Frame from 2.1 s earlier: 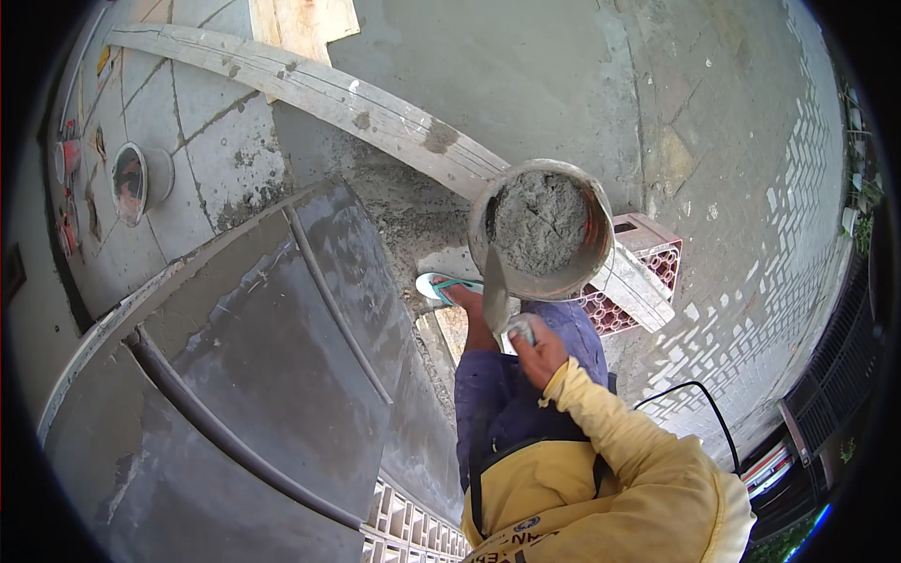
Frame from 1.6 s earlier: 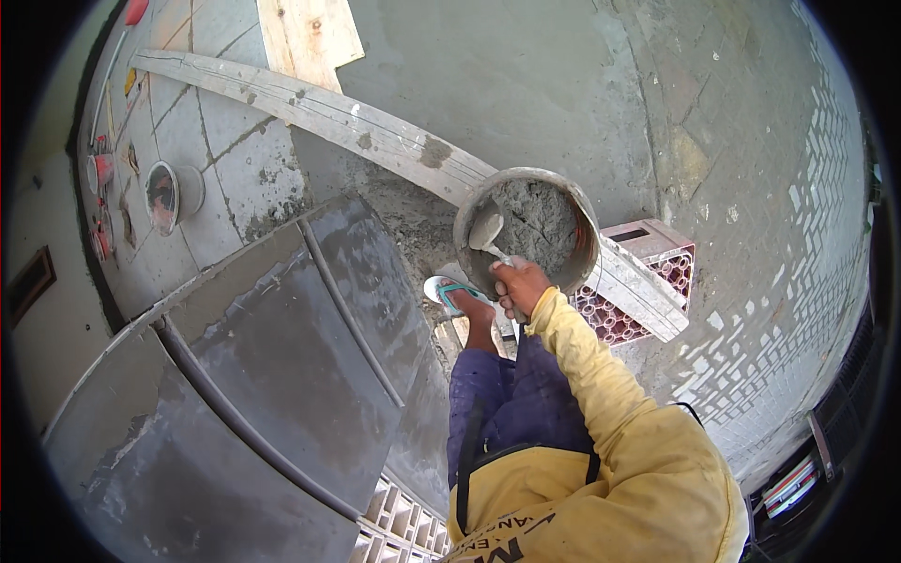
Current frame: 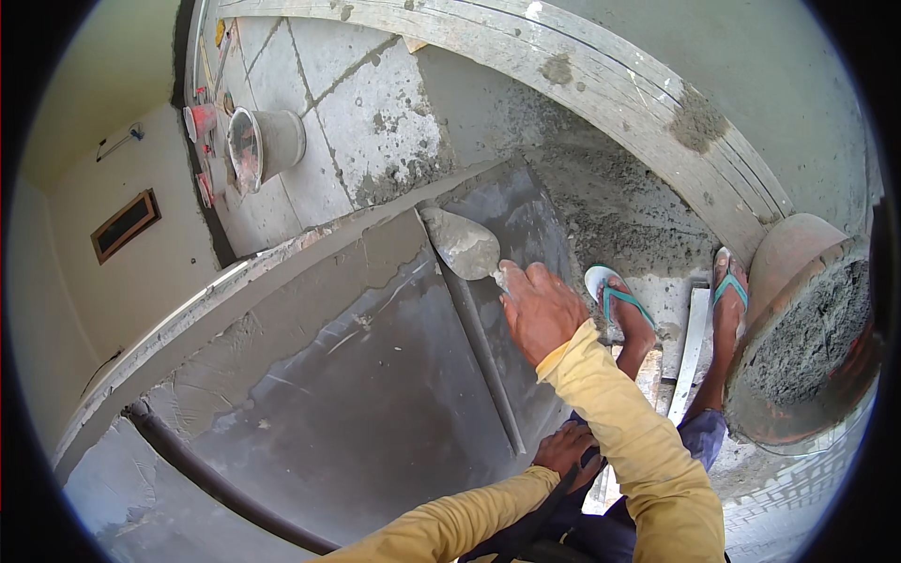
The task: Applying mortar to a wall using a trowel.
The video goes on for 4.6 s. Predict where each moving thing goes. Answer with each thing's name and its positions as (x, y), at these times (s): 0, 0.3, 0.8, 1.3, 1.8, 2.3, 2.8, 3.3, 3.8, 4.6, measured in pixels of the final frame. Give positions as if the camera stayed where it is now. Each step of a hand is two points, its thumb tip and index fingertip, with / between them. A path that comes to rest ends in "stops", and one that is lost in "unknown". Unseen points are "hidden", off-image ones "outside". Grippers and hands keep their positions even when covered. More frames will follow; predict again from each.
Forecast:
pointed trowel with teal handle: (470, 251) (474, 272) (494, 264) (482, 157) (447, 123) (427, 132) (427, 136) (421, 142) (422, 143) (423, 111)
left hand: (594, 461)/(595, 440) (596, 459)/(596, 439) (602, 455)/(600, 437) (613, 452)/(607, 434) (617, 457)/(610, 442) stops
right hand: (508, 300)/(509, 266) (520, 318)/(519, 287) (536, 311)/(538, 314) (549, 186)/(572, 185) (511, 110)/(517, 95) (478, 90)/(481, 94) (473, 99)/(475, 101) (462, 96)/(464, 97) (459, 93)/(459, 95) (473, 88)/(478, 76)

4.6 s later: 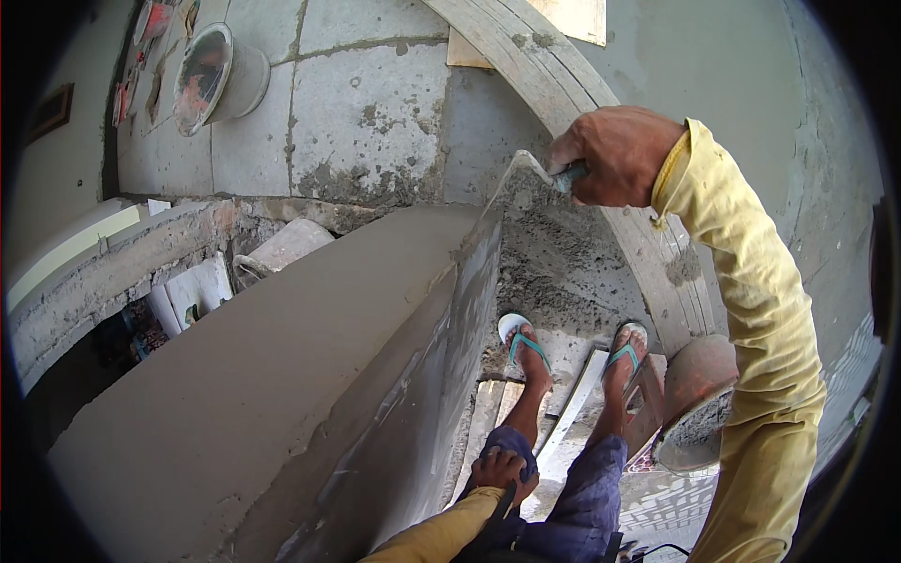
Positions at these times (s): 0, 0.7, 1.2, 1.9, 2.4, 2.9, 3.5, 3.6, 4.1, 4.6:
pointed trowel with teal handle: (512, 172) (519, 261) (510, 266) (523, 206) (479, 316) (460, 310) (446, 321) (443, 325) (479, 329) (476, 297)
right hand: (582, 189)/(585, 177) (566, 243)/(566, 254) (555, 243)/(557, 255) (554, 201)/(557, 218) (541, 327)/(509, 345) (514, 323)/(483, 339) (497, 335)/(467, 349) (498, 336)/(466, 350) (524, 350)/(498, 361) (479, 353)/(488, 354)

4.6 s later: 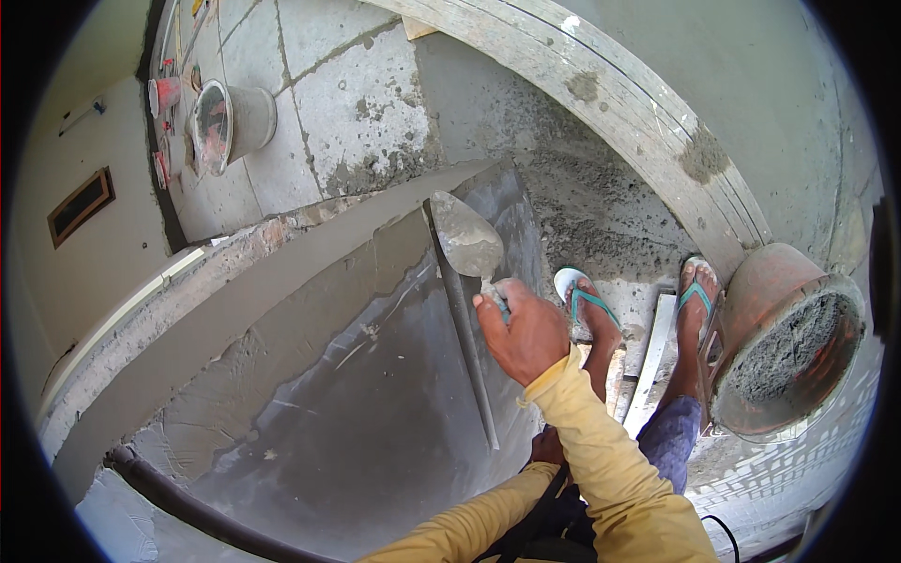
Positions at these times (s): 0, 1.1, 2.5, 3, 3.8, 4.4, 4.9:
pointed trowel with teal handle: (472, 243) (499, 270) (561, 457) (733, 384) (693, 430) (491, 211) (483, 203)
right hand: (483, 302)/(500, 304) (517, 313)/(520, 316) (579, 477)/(582, 444) (749, 432)/(752, 421) (680, 477)/(684, 454) (521, 224)/(531, 211) (512, 209)/(523, 199)

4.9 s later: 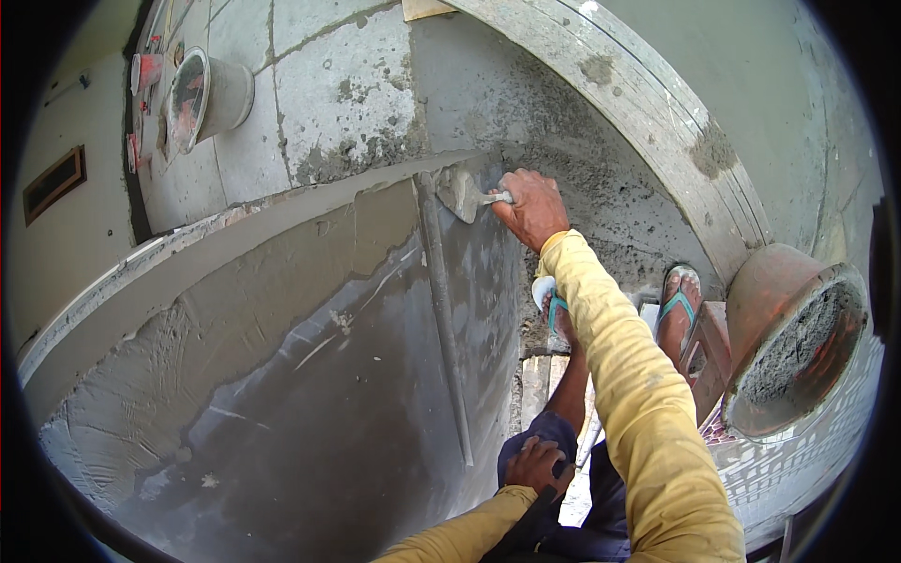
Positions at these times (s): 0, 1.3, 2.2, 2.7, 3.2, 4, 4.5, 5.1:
pointed trowel with teal handle: (463, 196) (469, 236) (461, 209) (499, 210) (530, 274) (736, 387) (740, 426) (497, 210)
right hand: (495, 204)/(506, 195) (504, 240)/(513, 230) (493, 232)/(509, 227) (510, 239)/(520, 244) (533, 305)/(552, 296) (758, 429)/(764, 426) (741, 486)/(734, 465) (527, 242)/(534, 231)

